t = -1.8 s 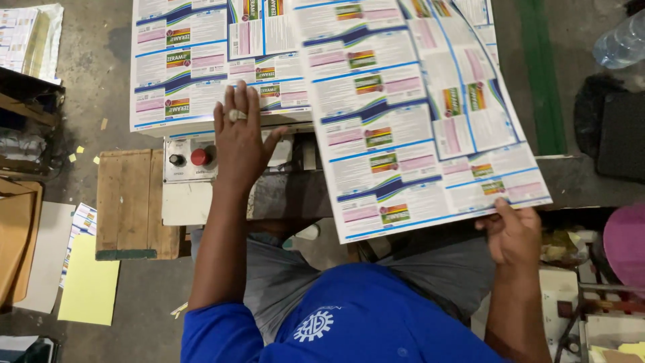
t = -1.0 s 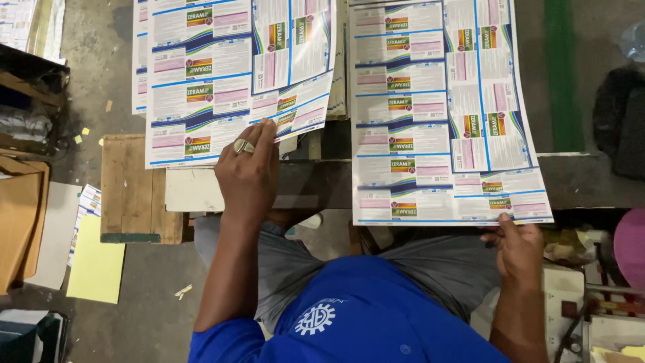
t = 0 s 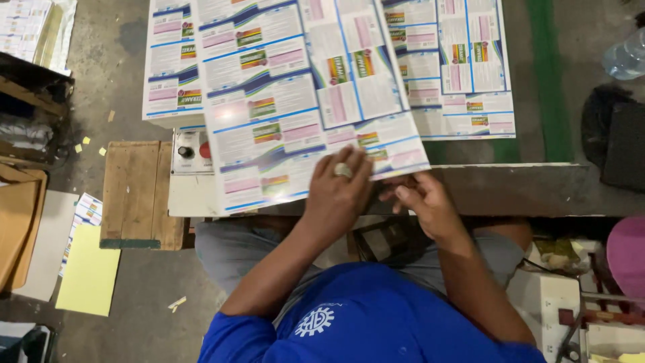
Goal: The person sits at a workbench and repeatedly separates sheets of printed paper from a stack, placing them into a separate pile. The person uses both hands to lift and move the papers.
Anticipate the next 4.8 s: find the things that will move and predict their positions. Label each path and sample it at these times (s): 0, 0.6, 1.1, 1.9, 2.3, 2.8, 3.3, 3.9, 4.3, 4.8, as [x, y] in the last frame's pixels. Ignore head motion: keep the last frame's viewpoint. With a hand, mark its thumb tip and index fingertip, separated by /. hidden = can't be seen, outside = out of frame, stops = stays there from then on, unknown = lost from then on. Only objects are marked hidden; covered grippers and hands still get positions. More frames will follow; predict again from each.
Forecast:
printed label sheet: [302, 91] [392, 124] [421, 133] [427, 118] [428, 74] [447, 6] [447, 6] hidden hidden hidden
printed label sheet: [173, 61] [173, 61] [173, 61] [173, 61] [227, 58] [238, 46] [346, 55] [455, 92] [442, 78] [462, 26]
printed label sheet: hidden hidden hidden hidden hidden [146, 57] [146, 57] [237, 51] [240, 62] [268, 70]
left hand: [366, 179]/[366, 157] [170, 142]/[159, 138] [189, 144]/[176, 146] [194, 130]/[155, 126] [277, 117]/[249, 84] [277, 126]/[276, 110] [354, 160]/[342, 130] [270, 120]/[264, 97] [266, 122]/[264, 103] [309, 146]/[312, 127]
right hand: [403, 188]/[399, 166] [499, 203]/[499, 194] [516, 232]/[512, 226] [505, 212]/[502, 205] [497, 136]/[496, 130] [444, 152]/[443, 138] [429, 156]/[426, 148] [509, 204]/[505, 198] [491, 174]/[487, 168] [465, 164]/[471, 148]

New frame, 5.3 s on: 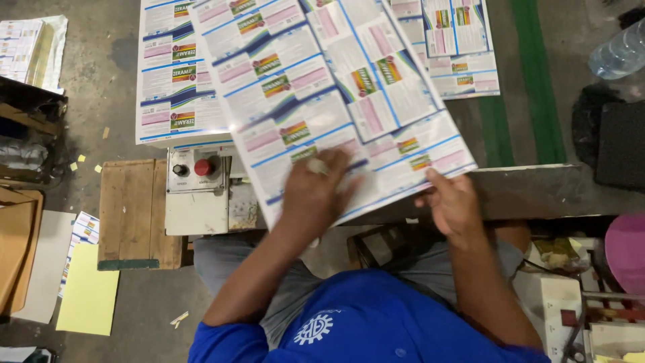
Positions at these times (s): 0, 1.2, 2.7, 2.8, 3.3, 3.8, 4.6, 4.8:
printed label sheet: [328, 106] [434, 117] [475, 37] [475, 37] hidden hidden hidden hidden
printed label sheet: [176, 76] [237, 92] [406, 121] [422, 124] [436, 123] [426, 92] [473, 52] [473, 52]
printed label sheet: hidden [220, 77] [220, 77] [220, 77] [237, 91] [245, 94] [356, 119] [397, 125]
left hand: [357, 179]/[347, 154] [254, 142]/[253, 125] [284, 138]/[253, 105] [280, 142]/[255, 112] [262, 136]/[260, 124] [278, 149]/[276, 137] [308, 147]/[298, 124] [283, 129]/[255, 98]
right hand: [431, 173]/[425, 163] [501, 197]/[499, 190] [500, 198]/[498, 186] [510, 207]/[508, 197] [507, 213]/[504, 206] [494, 176]/[497, 164] [461, 182]/[457, 172] [501, 200]/[498, 190]

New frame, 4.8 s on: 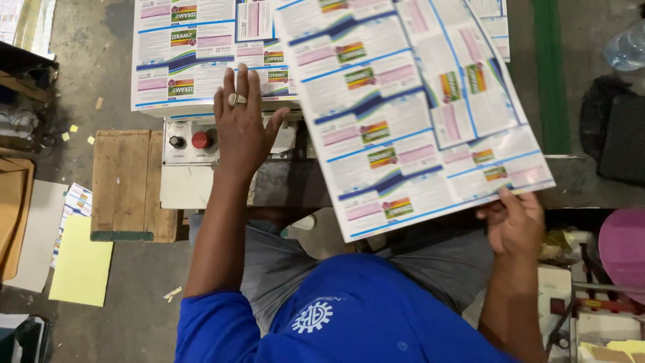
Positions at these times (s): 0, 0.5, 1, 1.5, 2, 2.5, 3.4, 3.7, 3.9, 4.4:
printed label sheet: [408, 109] [462, 112] [437, 102] [449, 62] [449, 62] hidden hidden hidden hidden hidden
printed label sheet: [210, 50] [235, 58] [248, 77] [269, 88] [342, 104] [449, 115] [430, 94] [435, 70] stops
printed label sheet: hidden hidden [155, 64] [155, 64] [155, 64] [232, 61] [242, 81] [249, 82] [282, 95] [364, 110]
left hand: [284, 109]/[255, 75] [257, 107]/[254, 92] [274, 123]/[272, 110] [322, 151]/[321, 134] [355, 160]/[341, 126] [281, 120]/[262, 92] [283, 131]/[279, 116] [298, 141]/[298, 123] [360, 166]/[358, 148] [313, 129]/[299, 103]
right hand: [504, 190]/[502, 179] [525, 217]/[521, 209] [495, 185]/[492, 179] [467, 179]/[471, 163] [446, 167]/[439, 157] [520, 211]/[517, 203] [492, 168]/[488, 163] [488, 176]/[494, 163] [438, 173]/[435, 156] [468, 176]/[464, 165]

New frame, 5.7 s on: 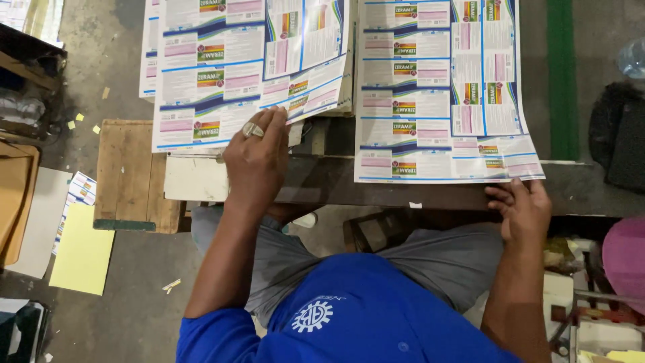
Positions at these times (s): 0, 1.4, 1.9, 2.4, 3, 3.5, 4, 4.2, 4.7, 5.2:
printed label sheet: [252, 69] [467, 123] [456, 120] [446, 82] [485, 58] [485, 58] hidden hidden hidden hidden
printed label sheet: [148, 50] [246, 49] [258, 62] [258, 69] [346, 93] [444, 114] [465, 124] [457, 122] [450, 81] [484, 63]
printed label sheet: hidden hidden [169, 48] [169, 48] [169, 48] [169, 48] [265, 58] [274, 67] [264, 67] [339, 94]
left hand: [285, 125]/[283, 111] [279, 106]/[273, 85] [285, 115]/[283, 101] [293, 122]/[290, 107] [396, 185]/[394, 155] [298, 117]/[268, 76] [280, 105]/[276, 93] [292, 120]/[291, 107] [292, 124]/[291, 108] [394, 182]/[393, 161]
right hand: [513, 179]/[513, 171] [529, 227]/[529, 217] [512, 225]/[509, 218] [511, 173]/[513, 164] [434, 171]/[425, 159] [515, 209]/[514, 199] [522, 230]/[520, 222] [512, 223]/[509, 215] [512, 172]/[513, 160] [425, 178]/[419, 159]

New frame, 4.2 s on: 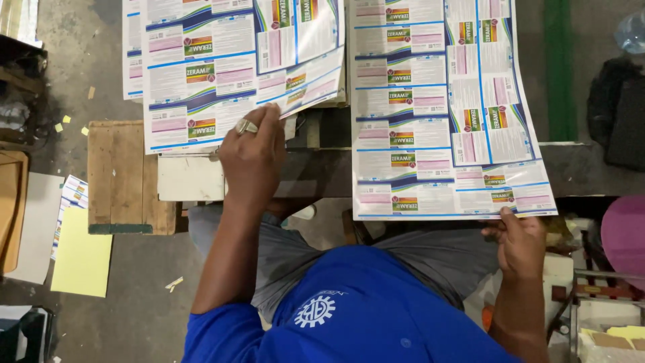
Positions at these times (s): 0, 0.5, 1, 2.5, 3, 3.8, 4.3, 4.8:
printed label sheet: [445, 109] [436, 68] [468, 48] hidden hidden hidden hidden hidden
printed label sheet: [242, 69] [232, 69] [314, 92] [436, 97] [438, 63] [438, 63] hidden hidden
printed label sheet: [132, 50] [132, 50] [132, 50] [229, 73] [256, 81] [395, 99] [449, 115] [439, 95]
printed label sheet: hidden hidden hidden [122, 57] [122, 57] [122, 57] [218, 54] [232, 68]
left hand: [275, 119]/[272, 106] [275, 123]/[272, 107] [384, 175]/[382, 154] [264, 121]/[263, 107] [309, 148]/[309, 129] [279, 103]/[256, 74] [249, 93]/[247, 82] [265, 115]/[262, 106]
right hand: [505, 207]/[503, 200] [504, 157]/[504, 144] [415, 168]/[409, 150] [505, 176]/[505, 166] [466, 170]/[469, 154] [505, 181]/[499, 173] [529, 216]/[523, 208] [512, 181]/[509, 174]

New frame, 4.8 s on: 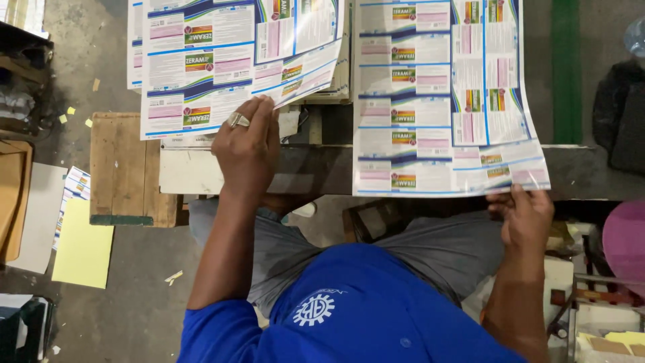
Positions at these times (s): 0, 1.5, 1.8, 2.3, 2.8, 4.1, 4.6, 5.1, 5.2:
printed label sheet: [445, 96] [502, 12] hidden hidden hidden hidden hidden hidden hidden
printed label sheet: [242, 61] [437, 112] [463, 115] [445, 93] [446, 54] hidden hidden hidden hidden
printed label sheet: [134, 45] [134, 45] [227, 49] [242, 63] [266, 72] [465, 104] [440, 92] [453, 57] [453, 57]
printed label sheet: hidden hidden hidden [133, 42] [133, 42] [229, 47] [236, 65] [271, 74] [289, 79]
left hand: [272, 109]/[270, 100] [295, 106]/[260, 62] [262, 92]/[261, 76] [277, 116]/[275, 98] [317, 147]/[318, 131] [256, 93]/[254, 76] [270, 116]/[268, 102] [320, 143]/[321, 124] [353, 154]/[351, 134]
right hand: [516, 184]/[513, 177] [513, 195]/[514, 181] [523, 212]/[525, 202] [501, 173]/[503, 164] [464, 170]/[469, 154] [523, 208]/[522, 201] [497, 175]/[497, 168] [466, 170]/[468, 153] [438, 168]/[437, 149]

